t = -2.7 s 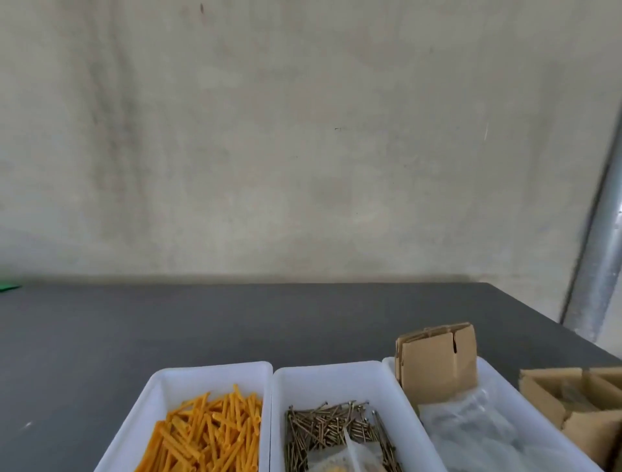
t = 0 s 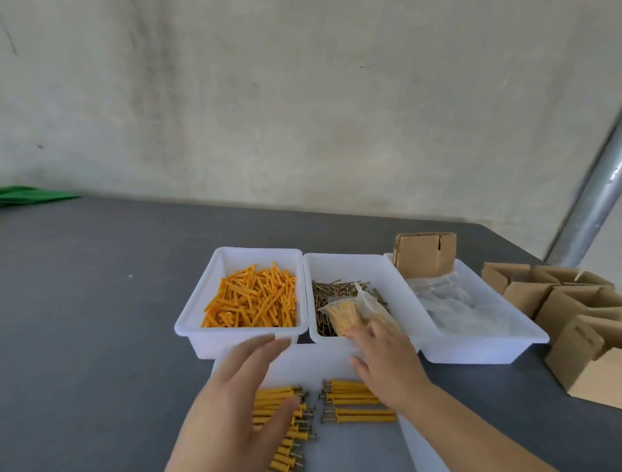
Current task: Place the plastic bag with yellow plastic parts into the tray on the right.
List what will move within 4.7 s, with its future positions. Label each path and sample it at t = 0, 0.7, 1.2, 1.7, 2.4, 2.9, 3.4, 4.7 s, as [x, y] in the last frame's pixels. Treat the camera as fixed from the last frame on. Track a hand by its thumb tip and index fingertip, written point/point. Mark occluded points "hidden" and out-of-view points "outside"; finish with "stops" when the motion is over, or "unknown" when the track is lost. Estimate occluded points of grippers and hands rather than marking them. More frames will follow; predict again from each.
clear plastic bags of yellow parts: [355, 313] [355, 313] [355, 313] [347, 316] [355, 314] [355, 318] [352, 315] [341, 310]
left hand: [296, 386]/[290, 330] [321, 344]/[321, 318] [323, 343]/[322, 324] [324, 345]/[324, 327] [322, 324]/[309, 298] stops
right hand: [350, 352]/[345, 331] [352, 348]/[350, 337] [343, 350]/[344, 334] [343, 313]/[376, 275] [345, 318]/[371, 291] [380, 317]/[372, 304] [348, 278]/[359, 293] [314, 314]/[347, 296]

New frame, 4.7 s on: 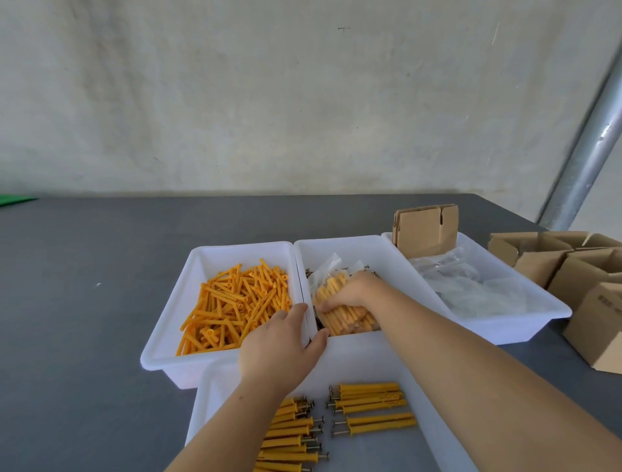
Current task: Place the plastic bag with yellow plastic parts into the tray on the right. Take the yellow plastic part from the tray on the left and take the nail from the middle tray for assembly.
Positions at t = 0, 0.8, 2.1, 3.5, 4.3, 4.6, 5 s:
clear plastic bags of yellow parts: [342, 302] [399, 227] [444, 276] stops
yellow plastic wall plug: hidden hidden hidden [301, 349] [312, 398] [317, 399] [364, 423]
metal nail: hidden hidden hidden [345, 298] [353, 326] [329, 353] [339, 394]
left hand: [326, 323]/[307, 293] [327, 323]/[307, 291] [317, 316]/[299, 291] [306, 308]/[313, 299] [335, 360]/[335, 353] [333, 357]/[325, 345] [336, 393]/[341, 389]
right hand: [313, 310]/[347, 285] [397, 213]/[394, 220] [329, 305]/[333, 275] [346, 294]/[345, 272] [352, 317]/[361, 295] [330, 339]/[324, 339] [363, 310]/[344, 314]

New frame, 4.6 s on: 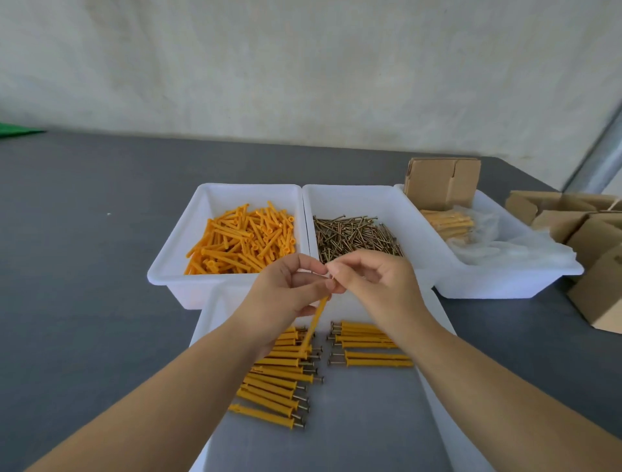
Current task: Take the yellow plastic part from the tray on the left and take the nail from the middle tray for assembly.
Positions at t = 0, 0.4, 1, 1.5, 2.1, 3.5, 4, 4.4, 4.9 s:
yellow plastic wall plug: [315, 320] [359, 345] [385, 380] [379, 359] stops
metal nail: [329, 279] [336, 319] [340, 344] [343, 364] stops
yellow plastic wall plug: hidden hidden hidden hidden hidden hidden [318, 302] [315, 312] [333, 317]
metal nail: hidden hidden hidden hidden hidden [347, 241] [356, 242] [352, 244] [337, 273]
left hand: [334, 285]/[327, 274] [333, 318]/[339, 315] [345, 352]/[345, 354] [347, 271]/[339, 275] [255, 257]/[254, 273] [288, 225]/[291, 216] [332, 262]/[332, 253] [335, 272]/[334, 253] [339, 278]/[349, 253]
right hand: [332, 266]/[326, 266] [368, 240]/[348, 244] [361, 256]/[349, 254] [365, 256]/[350, 255] [356, 262]/[346, 258] [341, 245]/[353, 211] [354, 238]/[366, 211] [349, 239]/[363, 213] [362, 224]/[346, 240]

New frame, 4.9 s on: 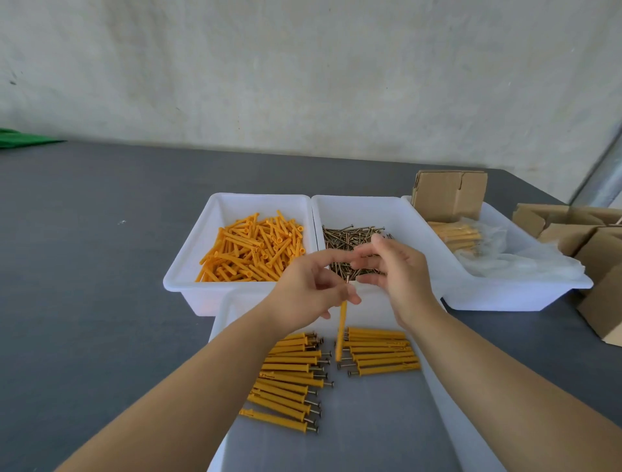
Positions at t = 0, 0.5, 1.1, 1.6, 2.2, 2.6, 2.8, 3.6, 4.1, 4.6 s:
yellow plastic wall plug: [342, 326] [389, 347] [386, 350] stops
yellow plastic wall plug: hidden hidden hidden hidden hidden hidden [278, 256] [343, 251] [335, 269] [346, 304]
metal nail: hidden hidden hidden hidden hidden hidden hidden [362, 232] [350, 258] [354, 269]
left hand: [350, 288]/[359, 264] [367, 329]/[366, 336] [309, 246]/[308, 251] [290, 262]/[279, 280] [276, 266]/[286, 255] unknown
right hand: [373, 235]/[356, 251] [380, 241]/[370, 246] [372, 258]/[365, 254] [355, 275]/[360, 283] [362, 278]/[366, 286] [357, 278]/[365, 275] [363, 276]/[359, 278] [368, 243]/[362, 232] [355, 257]/[342, 252] [377, 221]/[364, 204]

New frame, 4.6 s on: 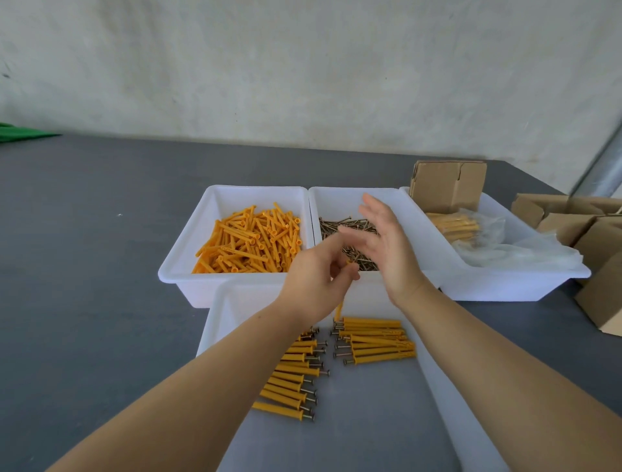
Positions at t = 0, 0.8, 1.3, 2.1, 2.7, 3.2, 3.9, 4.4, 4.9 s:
yellow plastic wall plug: [342, 295] [383, 331] hidden hidden hidden hidden hidden hidden hidden
yellow plastic wall plug: hidden hidden hidden [288, 254] [318, 257] [318, 263] [378, 307] [386, 327] hidden
metal nail: hidden hidden hidden hidden [362, 217] [337, 249] [371, 277] hidden hidden
left hand: [352, 265]/[358, 242] [347, 324]/[348, 322] [290, 253]/[275, 264] [274, 237]/[278, 223] [321, 236]/[331, 232] [325, 252]/[326, 247] [374, 286]/[373, 277] [360, 311]/[362, 321] [295, 251]/[286, 260]
right hand: [373, 210]/[360, 194] [367, 246]/[362, 246] [361, 260]/[364, 265] [365, 267]/[372, 278] [366, 226]/[353, 219] [351, 251]/[336, 242] [413, 217]/[413, 194] [399, 220]/[398, 200] [374, 253]/[362, 248]

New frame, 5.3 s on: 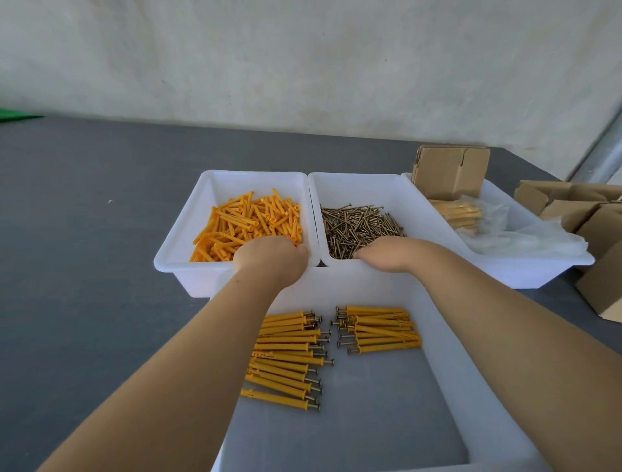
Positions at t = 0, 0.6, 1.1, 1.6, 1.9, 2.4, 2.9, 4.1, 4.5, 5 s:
yellow plastic wall plug: hidden [309, 219] [294, 227] [319, 245] [334, 256] [331, 280] [392, 319] hidden hidden hidden
metal nail: hidden hidden hidden [371, 207] [365, 223] [349, 244] hidden hidden hidden hidden
left hand: [298, 239]/[281, 269] [302, 222]/[306, 217] [323, 221]/[300, 189] [318, 219]/[325, 214] [343, 242]/[345, 230] [350, 239]/[349, 211] [377, 310]/[380, 311] [298, 242]/[271, 273] [297, 242]/[273, 273] [270, 236]/[262, 244]
right hand: [356, 250]/[359, 252] [364, 271]/[369, 273] [353, 259]/[360, 264] [365, 205]/[358, 202] [374, 210]/[371, 199] [382, 196]/[365, 200] [406, 201]/[392, 201] [368, 253]/[366, 265] [365, 258]/[368, 266] [380, 243]/[372, 246]

